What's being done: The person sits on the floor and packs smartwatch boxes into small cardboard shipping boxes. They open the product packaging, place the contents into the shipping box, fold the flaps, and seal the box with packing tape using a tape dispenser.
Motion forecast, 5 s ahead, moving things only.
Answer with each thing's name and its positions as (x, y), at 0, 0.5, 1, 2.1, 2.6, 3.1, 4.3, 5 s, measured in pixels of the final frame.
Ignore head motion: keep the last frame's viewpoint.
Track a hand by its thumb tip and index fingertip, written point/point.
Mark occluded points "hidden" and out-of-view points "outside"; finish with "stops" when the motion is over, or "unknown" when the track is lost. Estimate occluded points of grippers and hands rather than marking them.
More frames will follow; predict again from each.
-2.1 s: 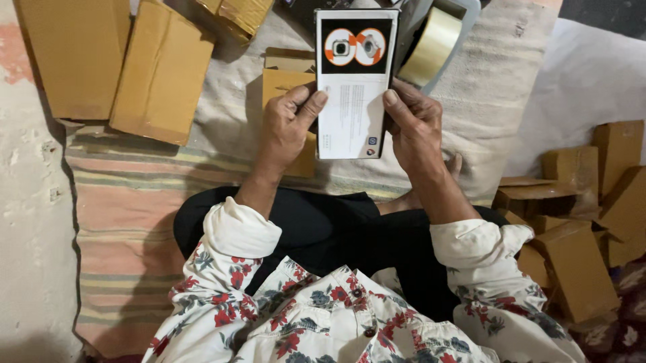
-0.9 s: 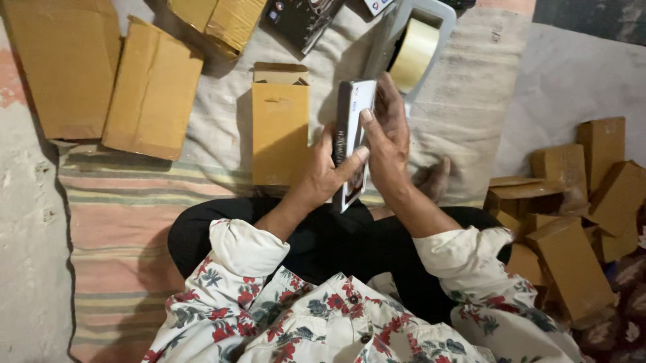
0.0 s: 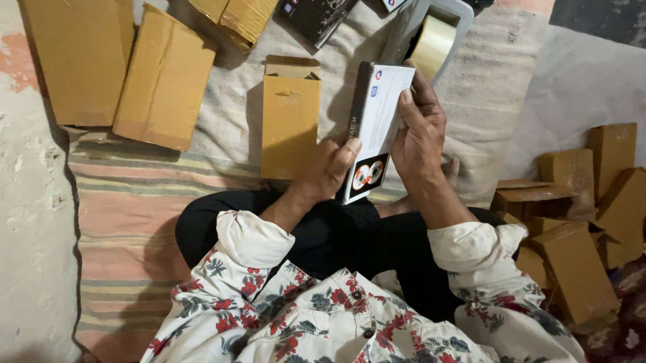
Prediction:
black smartwatch box lid: (356, 126) (360, 101) (352, 100) (360, 108) (313, 105) (271, 83) (243, 114) (243, 114)
white smartwatch box tray with watch and orange strap: (378, 133) (387, 114) (370, 95) hidden (340, 117) (354, 88) (360, 108) (336, 88)
left hand: (360, 143)/(370, 142) (354, 128)/(350, 109) (348, 133)/(333, 109) (360, 145)/(341, 114) (319, 113)/(304, 81) (283, 92)/(262, 66) (308, 101)/(320, 95) (254, 84)/(292, 81)
right hand: (403, 96)/(408, 70) (417, 85)/(432, 52) (357, 129)/(380, 81) (367, 139)/(377, 61) (382, 119)/(361, 70) (375, 103)/(380, 77) (322, 145)/(368, 72) (325, 132)/(382, 67)

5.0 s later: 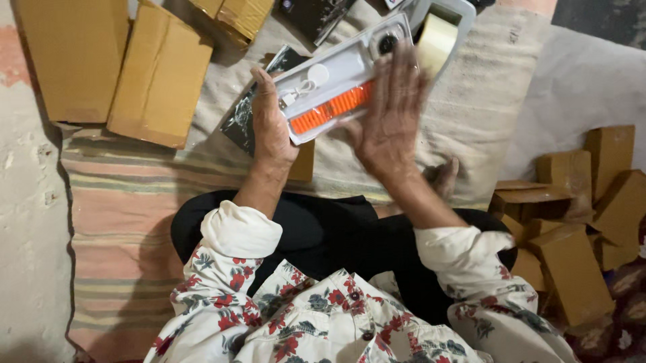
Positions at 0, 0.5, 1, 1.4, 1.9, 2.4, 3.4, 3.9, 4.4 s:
black smartwatch box lid: (247, 109) (247, 109) (247, 109) (247, 109) (247, 109) (247, 109) (247, 109) (247, 109) (281, 84)
white smartwatch box tray with watch and orange strap: (338, 81) (312, 58) (331, 131) (335, 66) (356, 154) (347, 102) (361, 72) (309, 135) (439, 33)
left hand: (255, 73)/(293, 71) (227, 69)/(273, 56) (334, 115)/(310, 120) (308, 98)/(285, 50) (336, 121)/(369, 117) (359, 152)/(351, 78) (282, 81)/(303, 70) (320, 100)/(317, 58) (296, 112)/(258, 55)
right hand: (327, 125)/(388, 60) (321, 136)/(338, 79) (336, 133)/(359, 117) (341, 121)/(352, 102) (343, 109)/(370, 49) (358, 126)/(362, 101) (359, 117)/(348, 107) (349, 138)/(354, 129) (457, 71)/(445, 67)

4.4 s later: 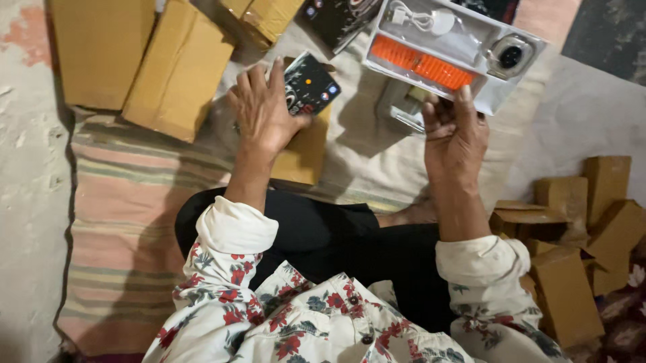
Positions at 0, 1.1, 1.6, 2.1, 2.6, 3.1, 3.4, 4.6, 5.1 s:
black smartwatch box lid: (301, 89) (265, 16) (348, 31) (380, 84) (398, 89) (437, 85) (508, 77) (440, 76) (384, 98)
white smartwatch box tray with watch and orange strap: (452, 52) (414, 69) (380, 86) (375, 132) hidden hidden hidden hidden hidden
small brown cardboard shipping box: (303, 146) (303, 146) (303, 146) (303, 146) (303, 146) (303, 146) (303, 146) (339, 158) (334, 165)
left hand: (308, 118)/(275, 61) outside (325, 85)/(324, 11) (362, 146)/(391, 55) (373, 145)/(411, 64) (330, 47)/(333, 75) (303, 68)/(270, 69) (315, 69)/(309, 83) (332, 70)/(328, 86)
right hand: (468, 89)/(456, 85) (438, 98)/(424, 93) (412, 111)/(398, 114) (393, 120)/(383, 107) (412, 108)/(405, 98) (431, 104)/(453, 78) (501, 96)/(521, 79) (428, 102)/(447, 83) (382, 119)/(410, 68)

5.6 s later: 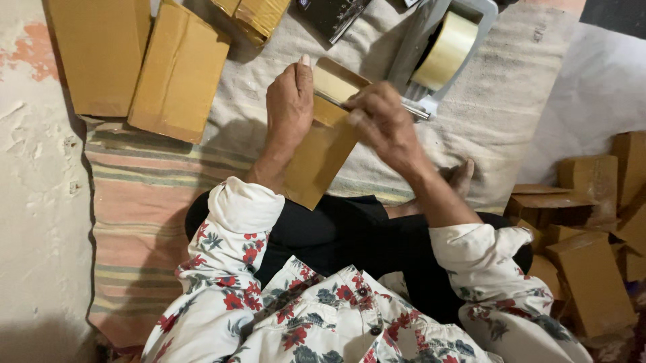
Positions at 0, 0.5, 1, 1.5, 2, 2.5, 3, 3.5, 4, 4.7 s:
small brown cardboard shipping box: (318, 143) (334, 139) (342, 134) (328, 137) (341, 141) (347, 141) (372, 143) (363, 172) (349, 180) (340, 173)
left hand: (305, 61)/(307, 78) (328, 74)/(312, 84) (327, 95)/(323, 95) (330, 91)/(317, 80) (347, 116)/(326, 101) (347, 108)/(333, 101) (357, 115)/(339, 100) (388, 147)/(384, 116) (382, 145)/(382, 124) (367, 129)/(355, 102)
right hand: (343, 125)/(351, 97) (347, 125)/(375, 96) (369, 108)/(366, 101) (369, 106)/(362, 100) (358, 115)/(361, 109) (362, 115)/(365, 108) (359, 121)/(365, 108) (425, 89)/(430, 114) (428, 87)/(429, 102) (398, 132)/(399, 144)

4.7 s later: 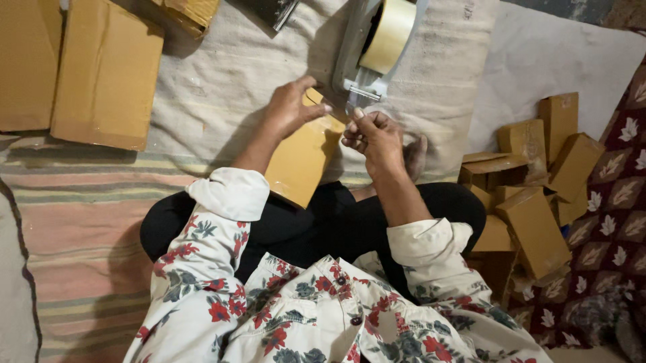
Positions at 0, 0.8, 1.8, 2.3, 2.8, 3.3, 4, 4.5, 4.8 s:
small brown cardboard shipping box: (303, 151) (305, 141) (288, 85) (290, 83) (294, 87) (296, 97) (295, 107) (295, 102) (285, 98)
strip of clear tape: (356, 103) (357, 106) (328, 89) (306, 77) (310, 77) (305, 84) (300, 88) hidden hidden
left hand: (329, 110)/(314, 83) (330, 101)/(316, 79) (302, 71)/(272, 46) (307, 92)/(262, 42) (308, 100)/(298, 52) (295, 119)/(305, 71) (299, 100)/(303, 62) (297, 110)/(304, 50) (291, 56)/(247, 55)
right hand: (360, 109)/(362, 122) (359, 114)/(362, 126) (340, 100)/(346, 108) (312, 84)/(317, 99) (313, 87)/(317, 100) (299, 95)/(306, 107) (312, 108)/(312, 121) (289, 97)/(295, 61) (280, 71)/(281, 43)

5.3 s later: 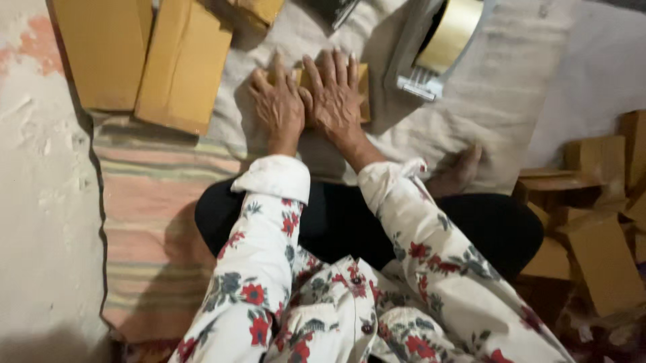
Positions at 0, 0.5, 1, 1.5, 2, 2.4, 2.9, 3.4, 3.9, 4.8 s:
small brown cardboard shipping box: (318, 93) (317, 89) (322, 76) (323, 84) (318, 91) (319, 92) (320, 90) (322, 88) (321, 92) (326, 87)
left hand: (292, 77)/(277, 55) (315, 82)/(294, 64) (327, 67)/(308, 54) (324, 69)/(303, 63) (315, 70)/(296, 63) (315, 71)/(296, 66) (313, 70)/(300, 64) (313, 70)/(303, 65) (344, 100)/(295, 57) (317, 120)/(313, 58)
right hand: (304, 91)/(313, 59) (324, 95)/(342, 60) (330, 81)/(347, 56) (331, 74)/(351, 71) (319, 72)/(341, 69) (319, 74)/(339, 70) (321, 73)/(331, 67) (321, 80)/(327, 63) (323, 106)/(328, 60) (339, 123)/(343, 63)

